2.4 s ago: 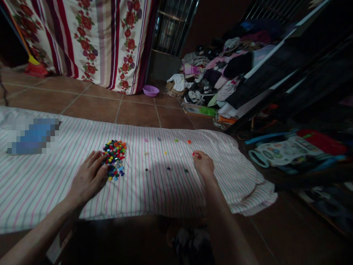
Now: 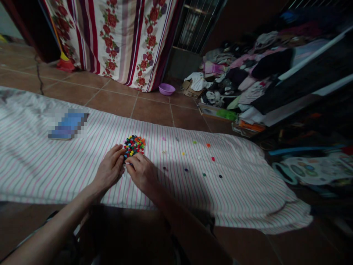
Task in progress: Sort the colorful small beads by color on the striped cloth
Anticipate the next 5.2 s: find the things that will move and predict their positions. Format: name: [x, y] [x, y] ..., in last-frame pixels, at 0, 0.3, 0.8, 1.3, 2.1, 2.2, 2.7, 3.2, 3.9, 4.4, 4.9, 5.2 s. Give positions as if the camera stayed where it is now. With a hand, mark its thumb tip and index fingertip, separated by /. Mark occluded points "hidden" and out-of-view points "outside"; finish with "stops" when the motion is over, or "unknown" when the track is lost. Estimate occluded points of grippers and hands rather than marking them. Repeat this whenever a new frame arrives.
white bead: [127, 163] [139, 158] [198, 151] [204, 158] [200, 158] stops
white bead: hidden hidden hidden hidden hidden hidden hidden [126, 176] [123, 176] [123, 177] [156, 155] [191, 148]
left hand: [121, 156]/[126, 151] [122, 157]/[126, 151] [123, 157]/[126, 152] [124, 157]/[125, 152] [124, 157]/[125, 152] [124, 157]/[125, 152] [122, 157]/[125, 151] [120, 156]/[123, 150] [121, 157]/[125, 151] [120, 156]/[124, 151] [129, 167]/[121, 149] [139, 177]/[126, 151]
right hand: [127, 163]/[126, 164] [139, 159]/[136, 159] [196, 152]/[193, 149] [205, 159]/[201, 156] [200, 160]/[197, 156] [200, 160]/[197, 156] [187, 154]/[183, 151] [126, 178]/[124, 176] [123, 179]/[123, 177] [121, 178]/[122, 178] [158, 157]/[153, 154] [191, 150]/[189, 148]

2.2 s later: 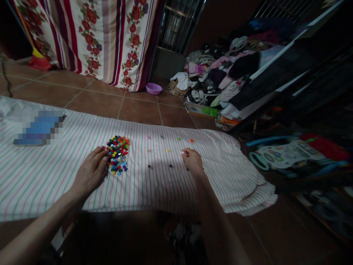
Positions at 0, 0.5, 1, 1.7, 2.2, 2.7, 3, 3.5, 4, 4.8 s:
white bead: hidden hidden [108, 178] [105, 178] [105, 179] [138, 154] [173, 144] [186, 153] [184, 153] [183, 154]
left hand: [106, 158]/[108, 153] [104, 158]/[109, 152] [101, 157]/[107, 151] [103, 158]/[108, 153] [102, 158]/[107, 152] [112, 168]/[103, 150] [123, 177]/[108, 152] [116, 170]/[108, 153] unknown
right hand: [185, 155]/[182, 152] [171, 150]/[168, 147] [108, 180]/[107, 178] [106, 181]/[106, 180] [104, 181]/[105, 181] [141, 155]/[137, 152] [175, 146]/[173, 144] [189, 155]/[185, 152] [187, 154]/[184, 151] [121, 155]/[117, 152]

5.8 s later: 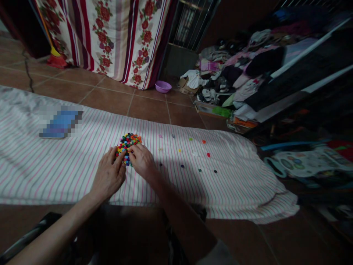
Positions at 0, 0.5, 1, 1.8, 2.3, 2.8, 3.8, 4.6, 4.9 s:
yellow bead: hidden hidden [134, 147] [181, 150] stops
right hand: [132, 153]/[128, 153] [131, 153]/[125, 151] [135, 149]/[129, 146] [184, 151]/[180, 149] [181, 154]/[178, 150] [181, 153]/[178, 149] [151, 153]/[146, 156] [134, 155]/[129, 152] [131, 154]/[127, 152]

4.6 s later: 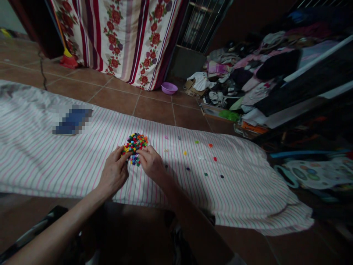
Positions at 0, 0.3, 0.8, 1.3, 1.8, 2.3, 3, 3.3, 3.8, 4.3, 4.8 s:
black bead: hidden hidden [142, 149] [180, 153] [187, 160] [159, 176] [224, 177] [224, 178] [223, 178] [227, 179] [227, 179]
left hand: [124, 162]/[132, 153] [124, 162]/[132, 154] [124, 160]/[130, 154] [126, 158]/[126, 150] [127, 158]/[126, 150] [123, 158]/[123, 149] [122, 157]/[123, 151] [123, 158]/[123, 152] [122, 158]/[123, 152] [120, 162]/[123, 150] [121, 159]/[126, 152]
right hand: [140, 155]/[135, 152] [137, 154]/[133, 151] [144, 153]/[142, 150] [178, 156]/[180, 154] [186, 162]/[182, 159] [161, 178]/[156, 176] [229, 180]/[222, 175] [229, 181]/[221, 175] [226, 180]/[219, 174] [201, 165]/[194, 165] [155, 174]/[152, 172]

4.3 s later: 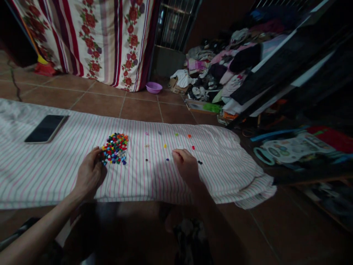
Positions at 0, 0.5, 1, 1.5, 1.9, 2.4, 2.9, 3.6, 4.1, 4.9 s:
purple bead: hidden [124, 163] [124, 163] [126, 167] [131, 171] [168, 160] stops
right hand: [176, 153]/[172, 154] [135, 168]/[133, 167] [123, 165]/[126, 164] [128, 169]/[125, 166] [132, 173]/[129, 172] [167, 161]/[163, 160] [171, 163]/[168, 158] [170, 163]/[166, 161] [170, 163]/[166, 160] [155, 155]/[151, 155]

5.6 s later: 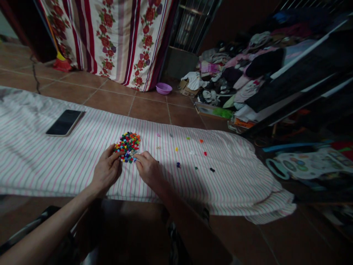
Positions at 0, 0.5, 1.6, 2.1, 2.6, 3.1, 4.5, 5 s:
pale gray bead: hidden hidden hidden hidden [131, 158] [141, 153] [144, 173] [169, 166]
right hand: [138, 160]/[133, 156] [135, 161]/[131, 157] [131, 162]/[130, 161] [133, 162]/[130, 160] [131, 159]/[128, 156] [142, 153]/[138, 152] [144, 177]/[142, 176] [170, 170]/[166, 167]

